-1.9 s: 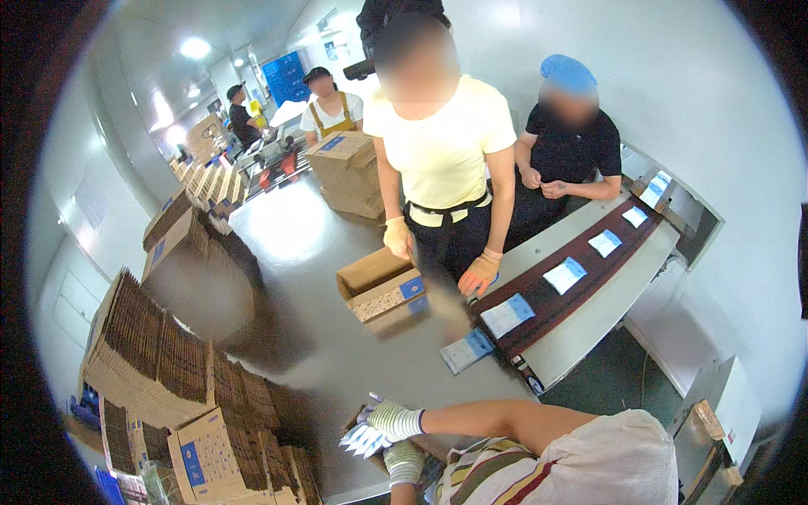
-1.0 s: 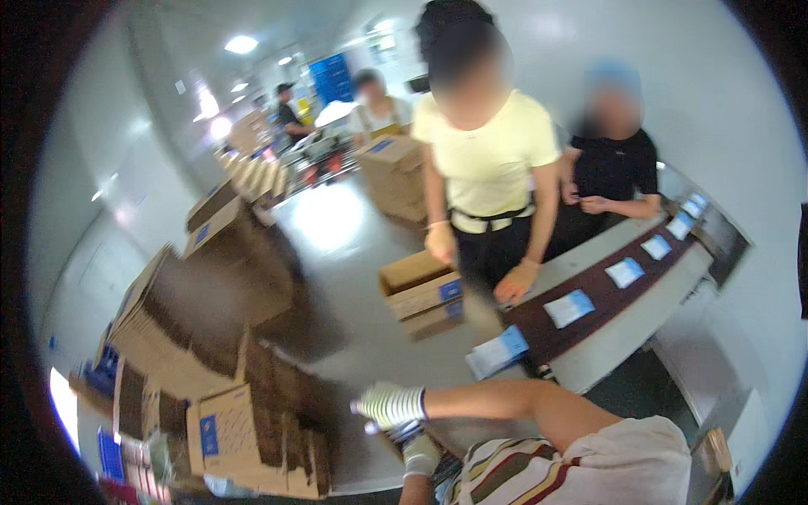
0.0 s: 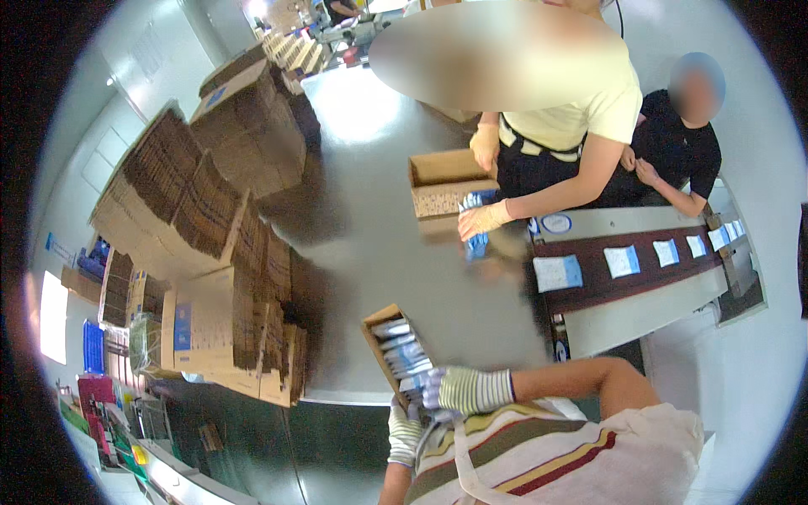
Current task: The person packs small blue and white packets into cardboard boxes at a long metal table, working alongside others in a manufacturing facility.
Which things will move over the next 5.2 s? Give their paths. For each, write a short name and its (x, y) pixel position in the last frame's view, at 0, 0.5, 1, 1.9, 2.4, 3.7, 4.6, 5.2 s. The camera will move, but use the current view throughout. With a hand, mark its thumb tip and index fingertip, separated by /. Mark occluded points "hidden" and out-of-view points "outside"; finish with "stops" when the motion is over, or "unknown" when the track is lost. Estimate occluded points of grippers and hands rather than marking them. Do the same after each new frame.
open cardboard box with blue label: (399, 359) (355, 185) (410, 70) stops
cardboard box with blue label: (202, 323) (202, 323) (179, 305) (399, 323) (507, 366) (638, 360) (678, 346) (665, 341)
bunch of blue and white packets: (395, 336) (347, 165) hidden hidden hidden hidden hidden hidden
left hand: (417, 404)/(403, 391) (319, 338)/(307, 314) (236, 288)/(210, 263) outside/(215, 498) (376, 391)/(352, 393) (616, 354)/(589, 366) (657, 379)/(649, 342) (660, 369)/(628, 366)
right hand: (438, 407)/(434, 398) (347, 226)/(346, 200) (455, 390)/(452, 362) (527, 246)/(514, 219) (563, 296)/(544, 307) (647, 339)/(636, 327) (679, 339)/(674, 325) (708, 299)/(709, 256)

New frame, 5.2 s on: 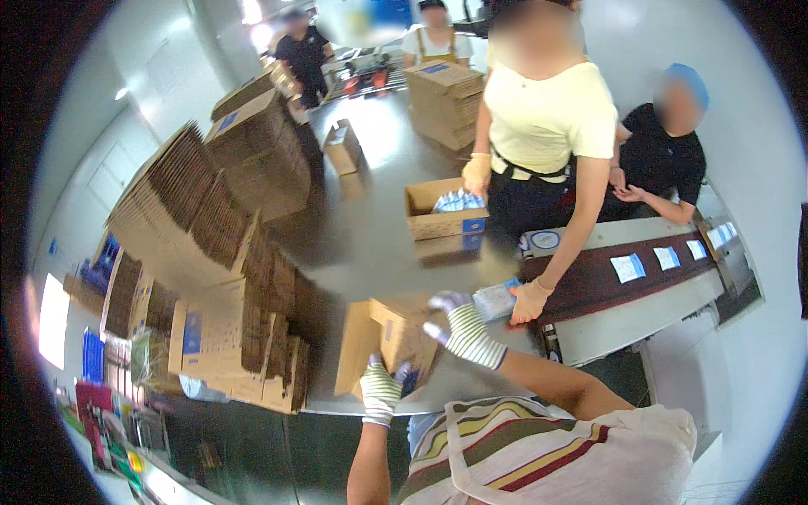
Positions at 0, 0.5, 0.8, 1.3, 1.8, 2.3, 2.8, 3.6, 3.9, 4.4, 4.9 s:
cardboard box with blue label: (389, 346) (410, 349) (406, 358) (402, 343) (388, 346) (384, 348) (389, 350) (390, 353) (390, 349) stops
bunch of blue and white packets: hidden hidden hidden (506, 302) (506, 302) (506, 302) (506, 302) (498, 327) (446, 340) (393, 379) (388, 385)
left hand: (410, 366)/(386, 358) (425, 388)/(416, 375) (404, 417)/(399, 413) (415, 395)/(413, 390) (424, 399)/(425, 392) (421, 396)/(421, 381) (424, 399)/(421, 396) (425, 398)/(420, 397) (428, 399)/(424, 389) (433, 394)/(430, 373) (441, 409)/(439, 392)
right hand: (427, 330)/(434, 304) (401, 373)/(393, 351) (407, 388)/(405, 384) (420, 372)/(418, 372) (402, 385)/(395, 373) (400, 387)/(395, 378) (458, 365)/(458, 351) (489, 318)/(486, 306) (449, 351)/(443, 331) (406, 385)/(398, 357) (409, 381)/(402, 362)

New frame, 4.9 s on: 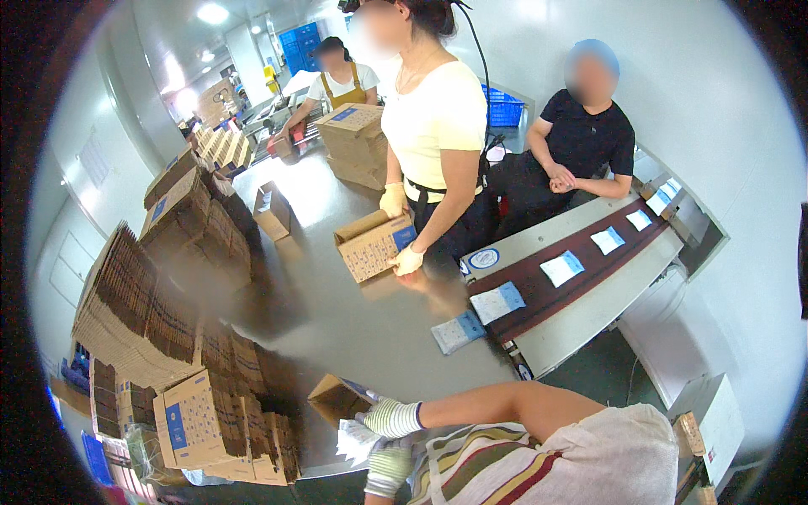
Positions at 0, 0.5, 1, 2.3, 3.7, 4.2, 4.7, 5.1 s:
cardboard box with blue label: (346, 404) (350, 404) (371, 421) (362, 405) (377, 416) stops
bunch of blue and white packets: (359, 438) (379, 436) (410, 449) hidden hidden hidden hidden hidden
bunch of blue and white packets: (457, 332) (457, 332) (457, 332) (372, 401) hidden hidden hidden hidden
bunch of blue and white packets: hidden hidden hidden (455, 331) (455, 331) (455, 331) (455, 341) (407, 391)
left hand: (409, 450)/(404, 436) (373, 401)/(374, 405) (402, 425)/(402, 424) (418, 417)/(412, 409) (410, 430)/(393, 414) (408, 426)/(395, 413) (405, 423)/(392, 410) (408, 420)/(393, 407)
right hand: (375, 430)/(364, 415) (398, 433)/(382, 414) (428, 442)/(392, 413) (384, 419)/(370, 406) (462, 379)/(464, 367) (489, 297)/(484, 287) (459, 339)/(457, 327) (426, 389)/(415, 382)

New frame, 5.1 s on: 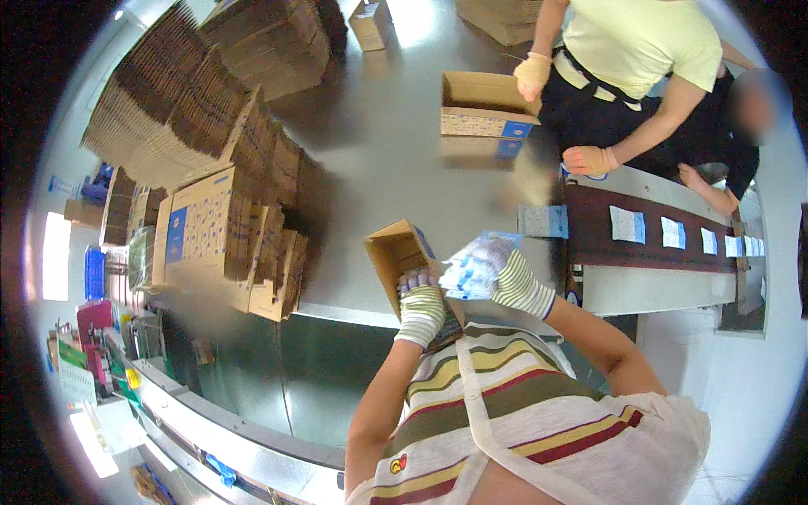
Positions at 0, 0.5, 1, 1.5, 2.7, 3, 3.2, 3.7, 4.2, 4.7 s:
cardboard box with blue label: (410, 275) (415, 289) (382, 304) (371, 279) outside stops
cardboard box with blue label: (194, 232) (194, 232) (194, 232) (194, 232) (195, 233) (195, 274) (283, 296) (418, 287) (420, 277) (422, 264)
bunch of blue and white packets: hidden hidden (429, 328) (423, 298) hidden hidden hidden hidden hidden hidden
bunch of blue and white packets: hidden hidden (420, 299) (418, 274) hidden hidden hidden hidden hidden hidden
bunch of blue and white packets: (477, 265) (406, 257) (402, 264) (401, 249) hidden hidden hidden hidden hidden hidden
left hand: (438, 291)/(430, 270) (453, 285)/(442, 259) (419, 331)/(392, 309) (410, 314)/(395, 299) (245, 182)/(242, 170) (244, 257)/(230, 232) (262, 393)/(230, 367) (339, 284)/(317, 282) (377, 304)/(341, 280) (426, 273)/(409, 285)
right hand: (481, 269)/(473, 256) (424, 268)/(412, 229) (447, 326)/(430, 298) (429, 332)/(424, 312) (461, 295)/(461, 276) (457, 277)/(453, 258) (452, 212)/(454, 184) (499, 234)/(484, 242) (471, 268)/(476, 234) (446, 255)/(463, 251)

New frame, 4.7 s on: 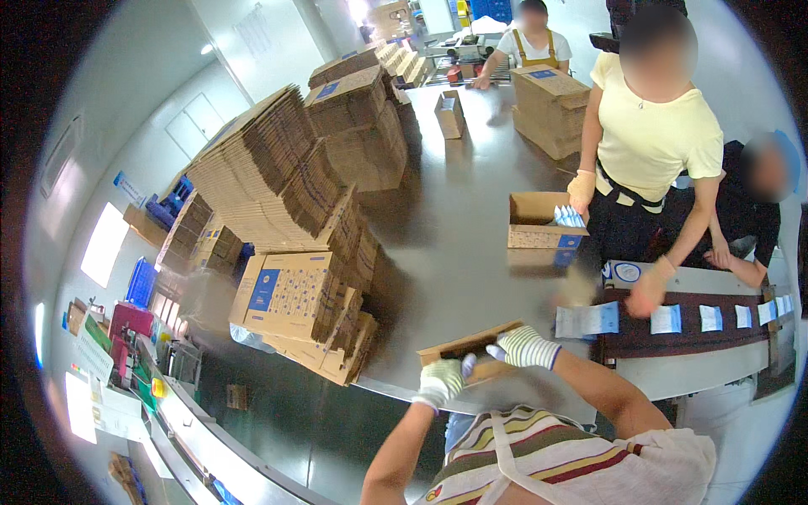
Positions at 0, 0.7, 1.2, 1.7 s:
left hand: (475, 360)/(459, 370) (493, 374)/(483, 354) (484, 378)/(472, 355) (425, 412)/(419, 403)
right hand: (493, 347)/(507, 345) (494, 342)/(495, 337) (504, 360)/(519, 333) (459, 384)/(458, 380)

